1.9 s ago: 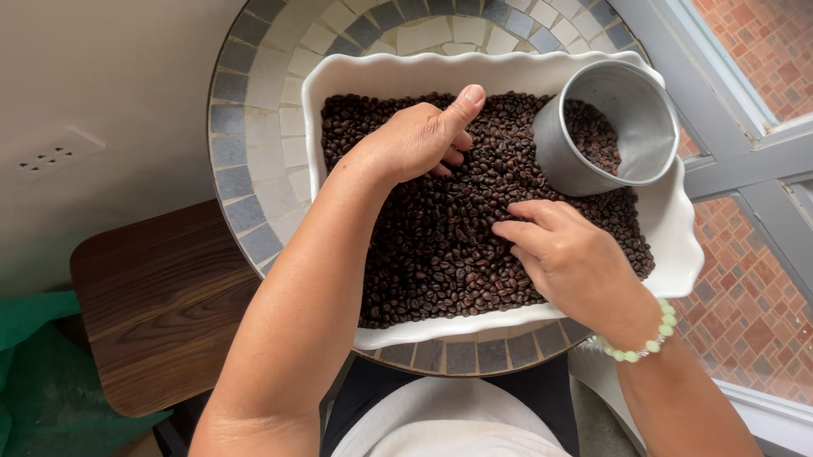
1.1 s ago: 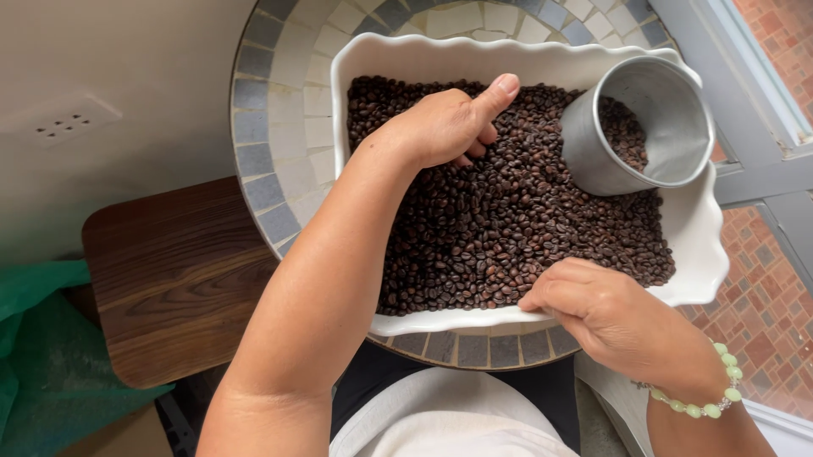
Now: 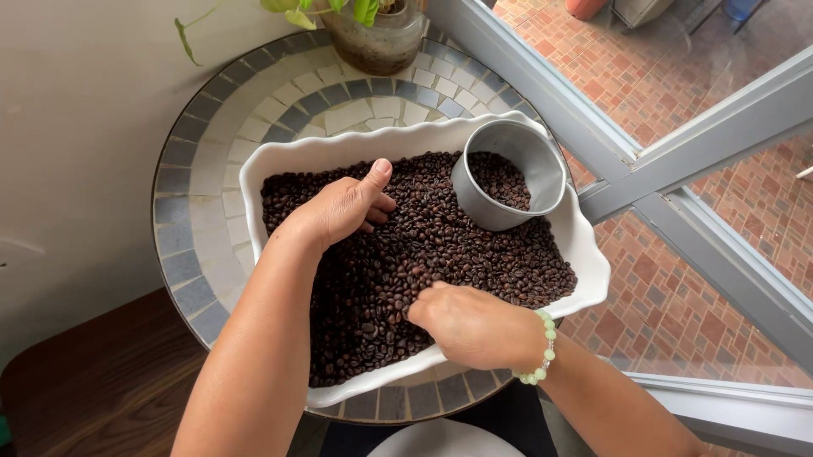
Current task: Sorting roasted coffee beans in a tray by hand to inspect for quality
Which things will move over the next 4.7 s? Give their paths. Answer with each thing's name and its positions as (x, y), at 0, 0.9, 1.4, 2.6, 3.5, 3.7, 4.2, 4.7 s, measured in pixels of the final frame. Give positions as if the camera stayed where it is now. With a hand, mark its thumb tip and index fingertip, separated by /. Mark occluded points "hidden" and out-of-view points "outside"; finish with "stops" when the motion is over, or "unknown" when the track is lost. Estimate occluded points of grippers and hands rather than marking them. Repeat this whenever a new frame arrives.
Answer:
single dark coffee bean: hidden hidden hidden (417, 237) (452, 221) (452, 221) (482, 184) hidden
left hand: (392, 158)/(394, 206) (380, 155)/(393, 207) (402, 178)/(396, 221) (390, 143)/(403, 188) (398, 149)/(404, 183) (394, 148)/(403, 182) (384, 143)/(389, 182) (381, 136)/(381, 173)
right hand: (437, 319)/(426, 334) (442, 264)/(429, 225) (440, 268)/(426, 226) (423, 235)/(415, 230) (453, 225)/(449, 209) (455, 225)/(451, 211) (492, 185)/(478, 169) (400, 212)/(389, 178)

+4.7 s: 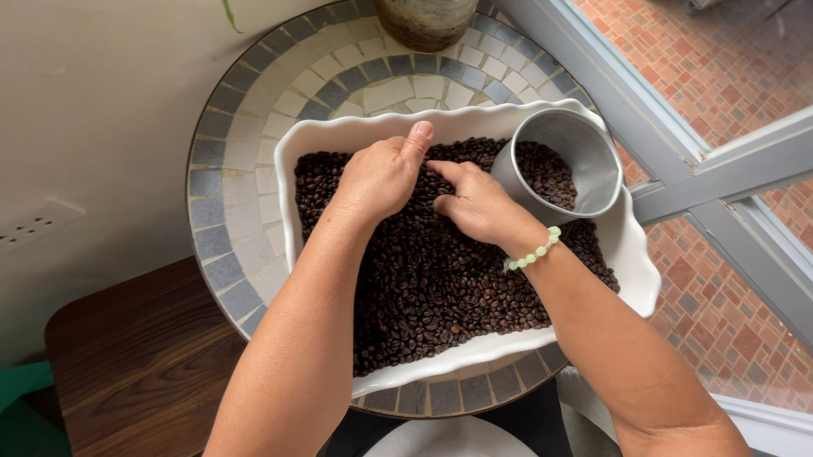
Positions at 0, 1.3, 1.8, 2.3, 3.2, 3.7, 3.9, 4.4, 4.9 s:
left hand: (428, 118)/(422, 157) (431, 128)/(416, 163) (429, 125)/(417, 165) (424, 118)/(416, 165) (419, 126)/(403, 169) (427, 124)/(419, 174) (428, 125)/(422, 174) (430, 129)/(421, 173) (428, 136)/(419, 172)
right hand: (438, 200)/(428, 162) (500, 272)/(492, 227) (468, 194)/(461, 182) (439, 236)/(401, 197) (523, 277)/(517, 239) (512, 276)/(492, 233) (499, 266)/(469, 228) (577, 258)/(566, 230) (553, 283)/(553, 239)

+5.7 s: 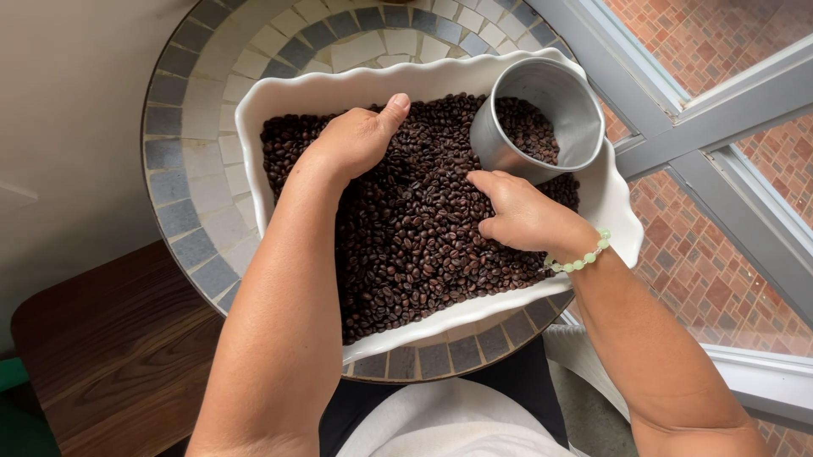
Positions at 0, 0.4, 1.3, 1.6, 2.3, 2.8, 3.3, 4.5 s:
right hand: (481, 228)/(466, 176) (476, 227)/(447, 175) (478, 219)/(439, 168) (558, 226)/(542, 196) (533, 236)/(521, 201) (516, 254)/(486, 204) (498, 236)/(463, 185) (449, 194)/(447, 199)

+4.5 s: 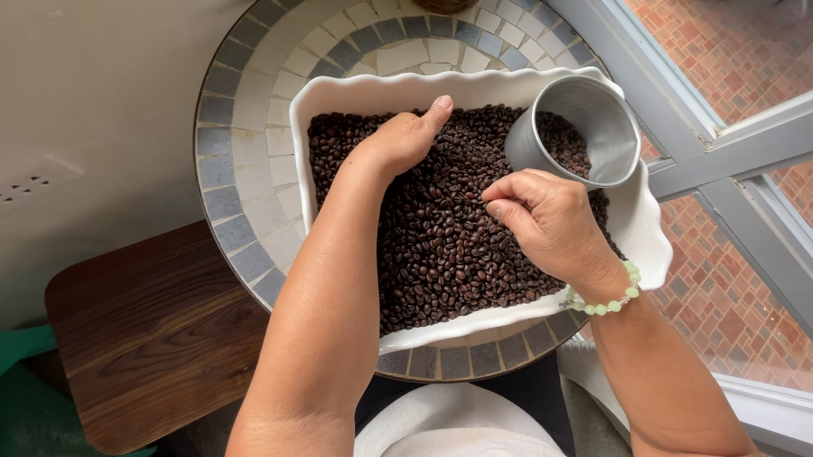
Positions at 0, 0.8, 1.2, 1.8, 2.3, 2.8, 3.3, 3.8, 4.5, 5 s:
right hand: (488, 197)/(486, 202) (478, 212)/(464, 209) (463, 222)/(462, 224) (567, 154)/(558, 166) (467, 213)/(454, 202) (471, 213)/(465, 213) (470, 243)/(451, 241) (476, 233)/(464, 225) (478, 252)/(462, 245) (475, 196)/(453, 184)

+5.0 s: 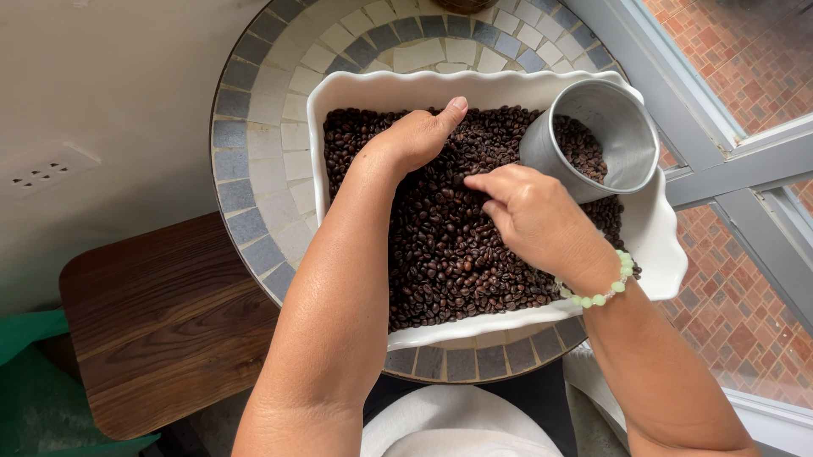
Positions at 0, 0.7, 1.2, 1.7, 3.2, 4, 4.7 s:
right hand: (487, 198)/(466, 185) (470, 261)/(454, 252) (441, 232)/(434, 220) (454, 222)/(451, 228) (507, 287)/(508, 303) (505, 205)/(450, 182) (537, 257)/(516, 219)

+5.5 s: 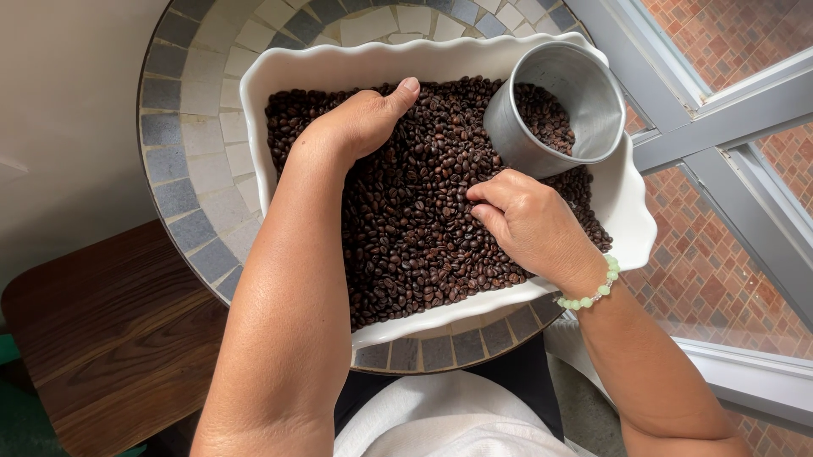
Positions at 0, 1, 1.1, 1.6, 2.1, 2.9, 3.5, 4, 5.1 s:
left hand: (418, 81)/(394, 123) (419, 82)/(396, 119) (418, 82)/(394, 117) (418, 82)/(395, 121) (436, 110)/(379, 146) (471, 326)/(428, 304) (489, 330)/(440, 297) (487, 329)/(442, 289) (448, 319)/(412, 266)
right hand: (475, 208)/(469, 196) (467, 198)/(468, 203) (471, 193)/(467, 194) (472, 215)/(465, 197) (517, 221)/(504, 209) (531, 274)/(518, 268) (501, 280)/(501, 291) (485, 272)/(489, 278) (452, 259)/(433, 234)

